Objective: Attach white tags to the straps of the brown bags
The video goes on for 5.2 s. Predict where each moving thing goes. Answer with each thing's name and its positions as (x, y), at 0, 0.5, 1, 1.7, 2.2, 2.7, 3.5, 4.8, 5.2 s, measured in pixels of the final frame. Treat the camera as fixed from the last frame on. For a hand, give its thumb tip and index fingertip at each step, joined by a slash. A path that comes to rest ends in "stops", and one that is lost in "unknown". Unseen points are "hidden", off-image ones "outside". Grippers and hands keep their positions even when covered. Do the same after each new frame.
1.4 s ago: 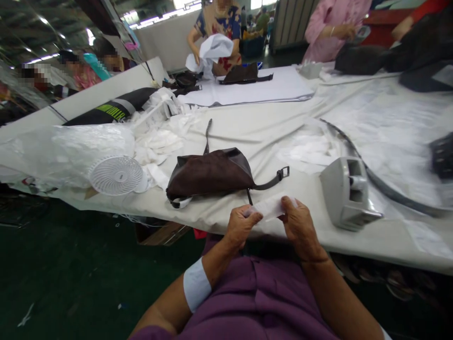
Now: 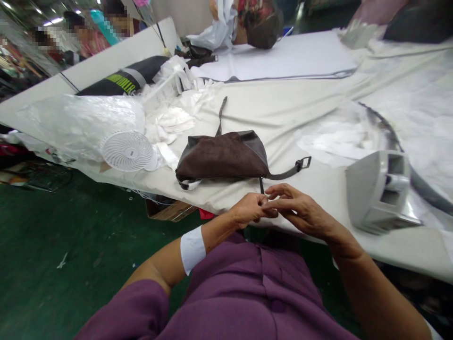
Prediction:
white translucent tag strip: (268, 201) (274, 207) (280, 219) (287, 243) (296, 237) (297, 236) (288, 229) (266, 217) (264, 204)
left hand: (280, 215)/(266, 211) (278, 207)/(270, 210) (278, 215)/(268, 210) (279, 222)/(274, 220) (279, 212)/(274, 212) (269, 191)/(263, 192) (272, 191)/(270, 193) (266, 191)/(257, 192) (257, 184)/(257, 184)
right hand: (281, 208)/(264, 208) (280, 202)/(274, 204) (283, 208)/(273, 208) (285, 225)/(281, 225) (283, 216)/(281, 217) (287, 214)/(284, 211) (278, 211)/(276, 192) (264, 202)/(264, 186) (264, 190)/(266, 181)

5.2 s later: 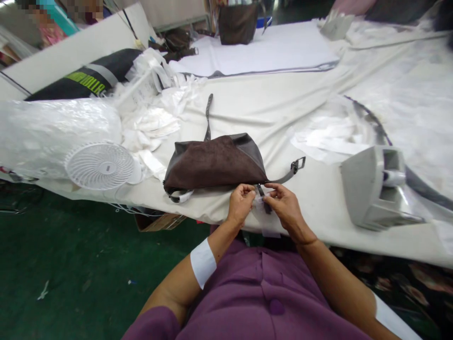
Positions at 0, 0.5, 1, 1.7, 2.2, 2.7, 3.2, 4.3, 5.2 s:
white translucent tag strip: (265, 212) (265, 207) (259, 198) (255, 199) (252, 198) (252, 192) (253, 187) (253, 196) (253, 191)
right hand: (264, 197)/(264, 186) (263, 199)/(266, 189) (260, 189)/(261, 191) (255, 183)/(258, 186) (250, 184)/(258, 186) (253, 186)/(260, 187) (254, 184)/(256, 186) (253, 186)/(257, 188) (255, 190)/(259, 193)

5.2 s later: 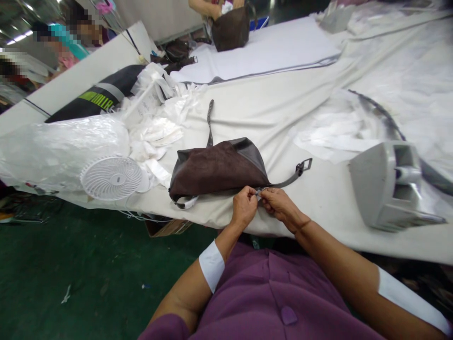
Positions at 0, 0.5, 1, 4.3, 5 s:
white translucent tag strip: (258, 195) (256, 198) (258, 201) (272, 201) (265, 200)
left hand: (254, 198)/(258, 196) (256, 199)/(256, 199) (256, 195)/(256, 198) (270, 203)/(265, 201) (264, 201)/(262, 200)
right hand: (259, 194)/(264, 197) (258, 196)/(263, 197) (258, 194)/(262, 198) (440, 179)/(446, 188) (452, 187)/outside

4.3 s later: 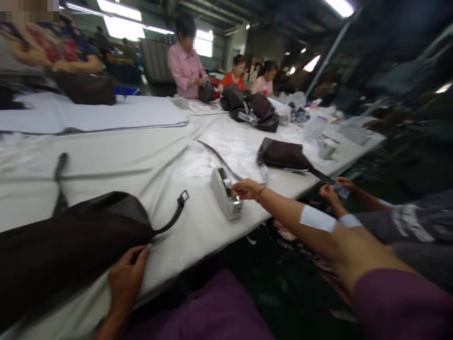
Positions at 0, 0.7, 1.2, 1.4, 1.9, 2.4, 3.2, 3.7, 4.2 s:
white translucent tag strip: (149, 246) (144, 249) (145, 248) (145, 247) (146, 247) (140, 251) (136, 265) (134, 263) (140, 262)
piece of clear tape: hidden hidden (235, 203) (234, 203) (240, 206) (151, 251) (137, 264) (137, 261) (139, 261)
left hand: (145, 250)/(144, 251) (141, 251)/(142, 250) (142, 251)/(142, 250) (142, 251)/(142, 251) (142, 250)/(142, 250) (139, 253)/(141, 254) (133, 265)/(139, 264) (130, 263)/(135, 264) (137, 262)/(140, 260)
right hand: (227, 183)/(230, 187) (233, 185)/(235, 184) (237, 205)/(241, 206) (237, 205)/(242, 206) (238, 213)/(243, 214) (153, 251)/(158, 251) (137, 263)/(142, 266) (134, 264)/(145, 264) (141, 261)/(137, 258)

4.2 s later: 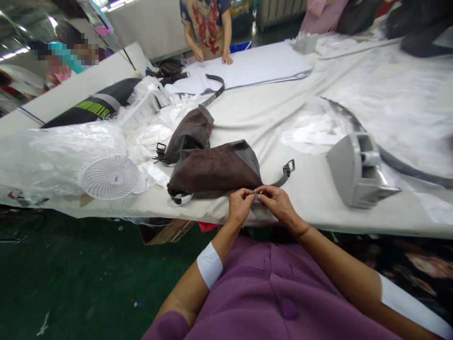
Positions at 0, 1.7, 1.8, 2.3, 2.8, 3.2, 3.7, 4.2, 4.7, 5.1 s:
white translucent tag strip: (256, 196) (251, 212) (250, 214) (251, 210) (250, 207) (252, 195) (250, 207) (249, 209) (251, 201) (248, 203)

